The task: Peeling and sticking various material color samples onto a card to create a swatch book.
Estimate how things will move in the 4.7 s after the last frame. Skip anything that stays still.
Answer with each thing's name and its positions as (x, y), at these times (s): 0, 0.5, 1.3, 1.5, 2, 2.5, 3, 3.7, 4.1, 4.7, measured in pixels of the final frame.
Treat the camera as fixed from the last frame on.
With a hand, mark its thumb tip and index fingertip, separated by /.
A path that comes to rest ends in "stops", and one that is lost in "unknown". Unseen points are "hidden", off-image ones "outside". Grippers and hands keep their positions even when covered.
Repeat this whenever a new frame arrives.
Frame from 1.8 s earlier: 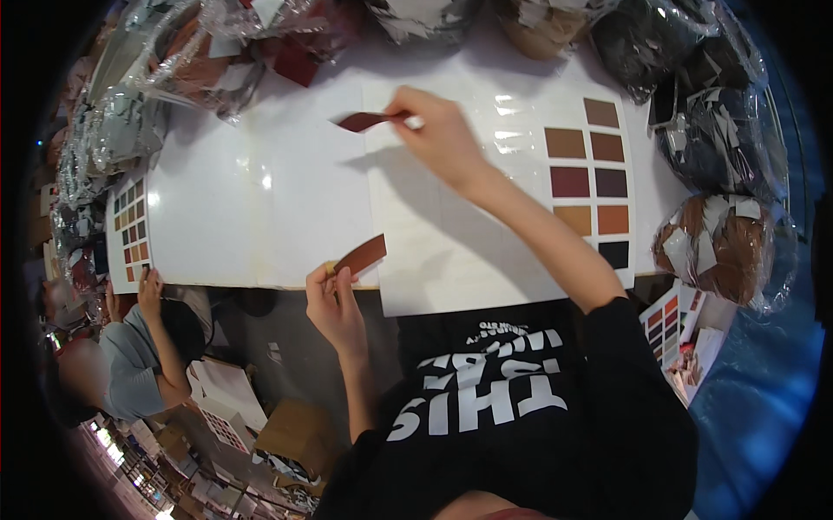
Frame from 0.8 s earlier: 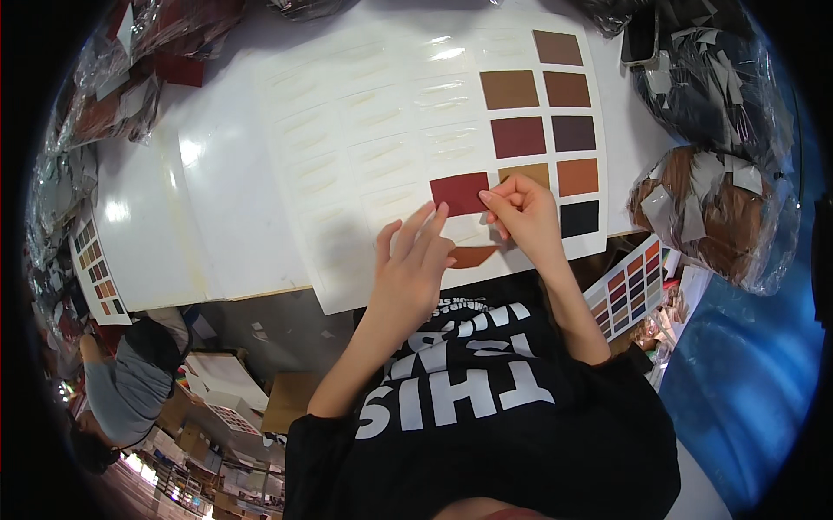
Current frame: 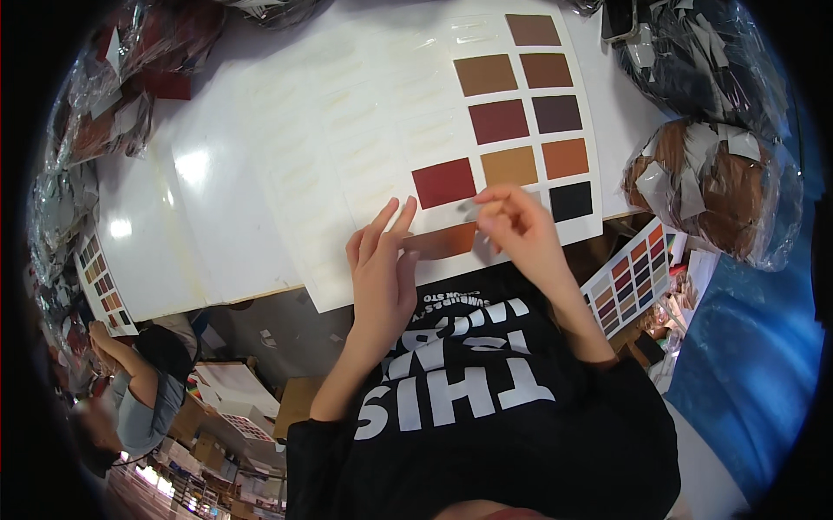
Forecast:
burnt orange swatch: (442, 240) (460, 234) stops
left hand: (412, 250)/(416, 230) (407, 272)/(410, 251) (443, 278)/(435, 240) (451, 276)/(439, 234) (476, 255)/(472, 207) unknown
right hand: (476, 215)/(489, 211) (483, 228)/(491, 235) (475, 224)/(484, 234) (474, 224)/(492, 230) (504, 193)/(520, 203) (480, 124)/(496, 131) (451, 85)/(467, 87) unknown

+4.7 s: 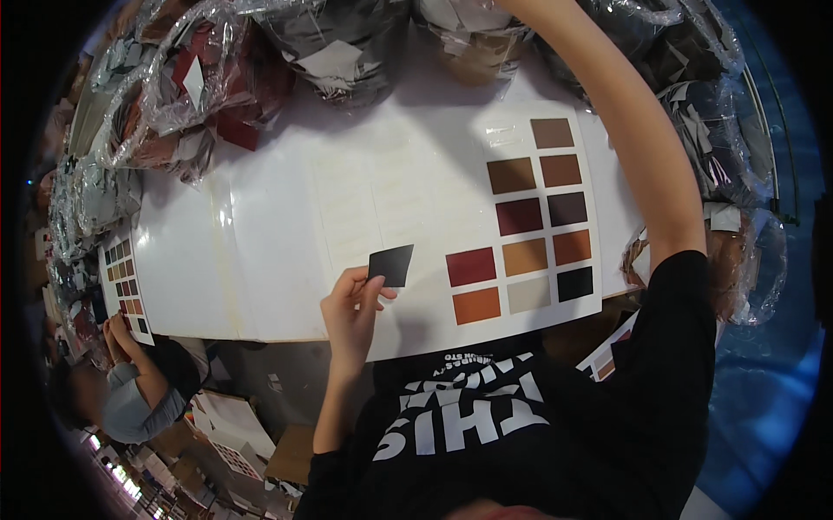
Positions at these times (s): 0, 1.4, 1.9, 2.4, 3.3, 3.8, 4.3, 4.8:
charcoal black swatch: (391, 266) (432, 288) (429, 261) (445, 231) (454, 215) (448, 230) (462, 221) (458, 221)
tan swatch: hidden hidden (468, 203) (456, 188) (453, 187) stops
left hand: (377, 274)/(380, 270) (409, 296)/(410, 286) (413, 277)/(412, 271) (442, 245)/(428, 241) (447, 234)/(438, 229) (421, 243)/(422, 248) (422, 271)/(430, 246) (421, 267)/(427, 244)

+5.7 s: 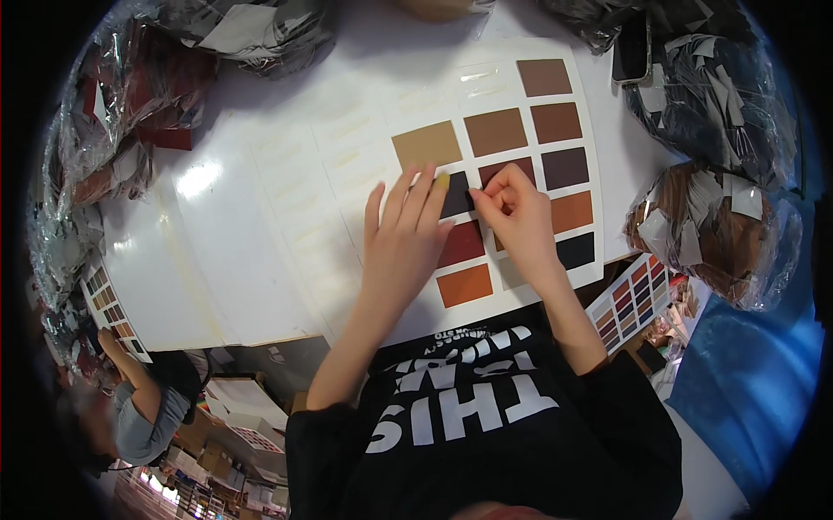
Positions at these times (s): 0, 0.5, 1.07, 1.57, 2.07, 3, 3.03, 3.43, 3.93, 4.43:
slate gray swatch: hidden hidden hidden hidden hidden (674, 2) (667, 31) (476, 203) (485, 175) (481, 143)
olive taupe swatch: hidden hidden hidden hidden hidden hidden hidden (721, 59) (483, 87) (478, 83)
left hand: (445, 223)/(437, 182) (451, 193)/(454, 143) (486, 232)/(471, 175) outside outside outside (603, 14)/(606, 1) (442, 207)/(439, 199) (458, 175)/(464, 161) (457, 143)/(458, 139)
right hand: (476, 193)/(492, 199) (482, 192)/(498, 198) (487, 186)/(501, 192) (677, 253)/(685, 246) unknown

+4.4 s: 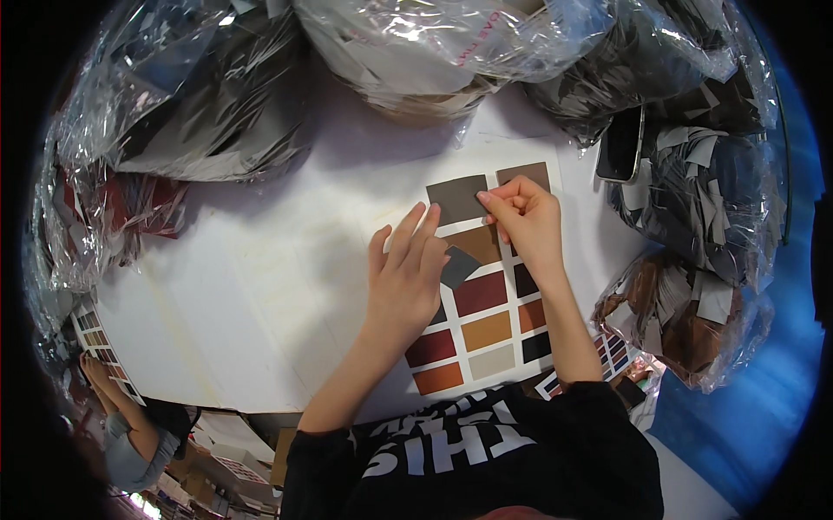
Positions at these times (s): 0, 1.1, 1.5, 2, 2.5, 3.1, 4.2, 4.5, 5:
slate gray swatch: (457, 266) (388, 225) (385, 219) stops
left hand: (435, 255)/(435, 253) (356, 273)/(349, 248) (365, 269)/(361, 240) (378, 267)/(371, 232) (440, 257)/(434, 205) (421, 263)/(403, 219) (770, 214)/(769, 201) (763, 217)/(760, 203) (756, 215)/(755, 206)
right hand: (483, 195)/(489, 203) (414, 208)/(429, 213) (408, 206)/(423, 211) (409, 207)/(427, 206) (461, 226)/(467, 179) (444, 247)/(454, 199) (612, 369)/(619, 364) (620, 382)/(624, 377) (695, 398)/(701, 391)

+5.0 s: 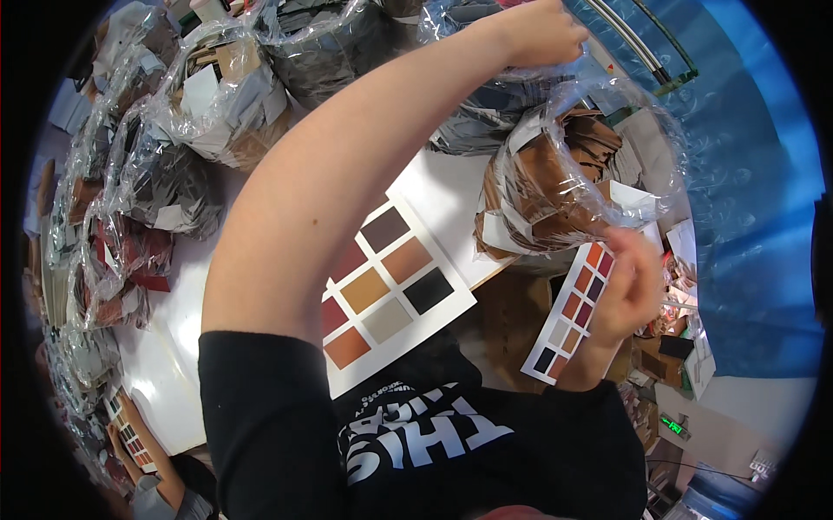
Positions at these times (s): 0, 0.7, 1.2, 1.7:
left hand: (559, 50)/(554, 46) (547, 44)/(547, 40) (557, 71)/(552, 54) (545, 70)/(545, 64)
right hand: (616, 244)/(613, 229) (598, 125)/(599, 113) (582, 124)/(576, 112) (584, 119)/(580, 111)

